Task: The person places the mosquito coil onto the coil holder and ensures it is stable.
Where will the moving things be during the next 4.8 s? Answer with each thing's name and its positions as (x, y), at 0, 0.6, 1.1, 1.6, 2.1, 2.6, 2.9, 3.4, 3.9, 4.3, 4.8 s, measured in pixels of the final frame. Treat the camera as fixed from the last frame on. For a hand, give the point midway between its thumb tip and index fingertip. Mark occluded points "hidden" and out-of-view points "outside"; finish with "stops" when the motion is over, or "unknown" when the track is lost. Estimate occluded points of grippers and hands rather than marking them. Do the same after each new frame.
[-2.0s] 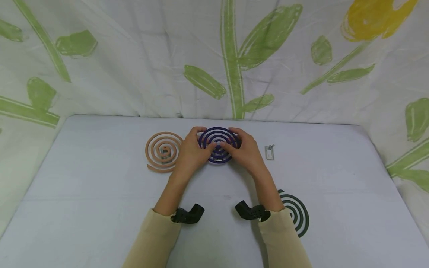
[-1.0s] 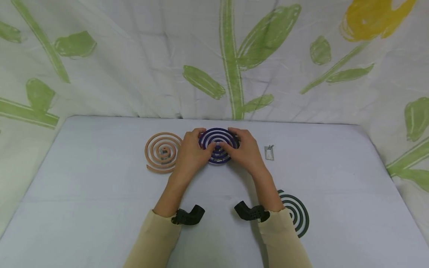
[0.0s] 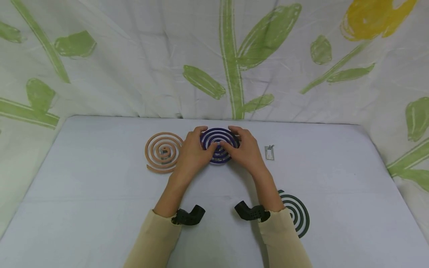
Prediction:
right hand: (223, 135) (222, 136) (222, 137) (222, 137) (222, 136) (222, 135) (222, 135) (225, 133) (227, 132) (231, 130) (230, 130)

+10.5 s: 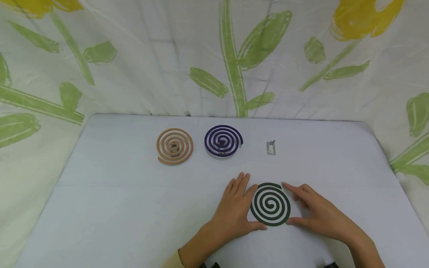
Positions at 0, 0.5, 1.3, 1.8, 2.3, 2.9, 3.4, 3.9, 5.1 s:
dark green mosquito coil: (270, 204) (270, 204) (266, 202) (266, 198) (267, 193) (265, 187) (267, 179) (267, 174) (275, 147)
left hand: (258, 205) (259, 205) (255, 202) (254, 197) (255, 192) (255, 185) (253, 170) (254, 166) (263, 140)
right hand: (281, 203) (281, 207) (277, 203) (277, 199) (277, 196) (276, 190) (275, 183) (275, 173) (282, 137)

